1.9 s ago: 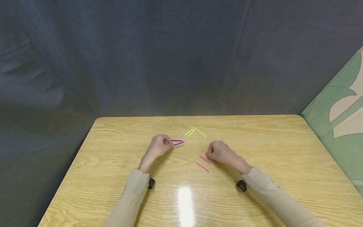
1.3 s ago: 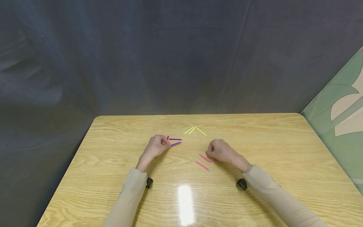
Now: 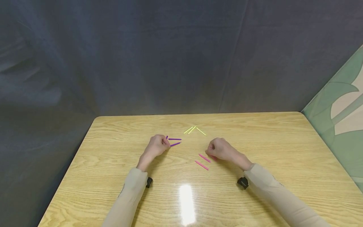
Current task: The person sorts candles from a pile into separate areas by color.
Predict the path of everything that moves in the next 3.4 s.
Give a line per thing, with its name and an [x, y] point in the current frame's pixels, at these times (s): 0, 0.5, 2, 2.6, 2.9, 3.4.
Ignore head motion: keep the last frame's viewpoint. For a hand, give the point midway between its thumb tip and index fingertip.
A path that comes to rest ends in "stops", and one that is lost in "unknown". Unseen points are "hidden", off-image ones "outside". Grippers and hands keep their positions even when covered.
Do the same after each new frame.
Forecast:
pink candle: [214, 158] [213, 156] [214, 154] [219, 153] stops
left hand: [173, 146] [172, 148] [177, 147] [186, 146] [189, 148] [197, 149]
right hand: [213, 154] [214, 152] [217, 151] [221, 149] stops

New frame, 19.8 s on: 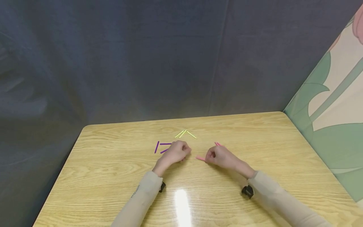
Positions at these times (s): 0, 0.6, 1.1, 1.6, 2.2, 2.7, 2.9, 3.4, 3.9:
pink candle: [201, 160] [208, 150] [219, 143] [223, 143] [224, 145] stops
left hand: [194, 152] [189, 158] [187, 161] [187, 163] [187, 163] [188, 163] [188, 163] [188, 163] [187, 158]
right hand: [211, 161] [218, 152] [225, 146] [231, 147] [231, 149] [232, 150] [232, 149] [232, 149] [231, 146]

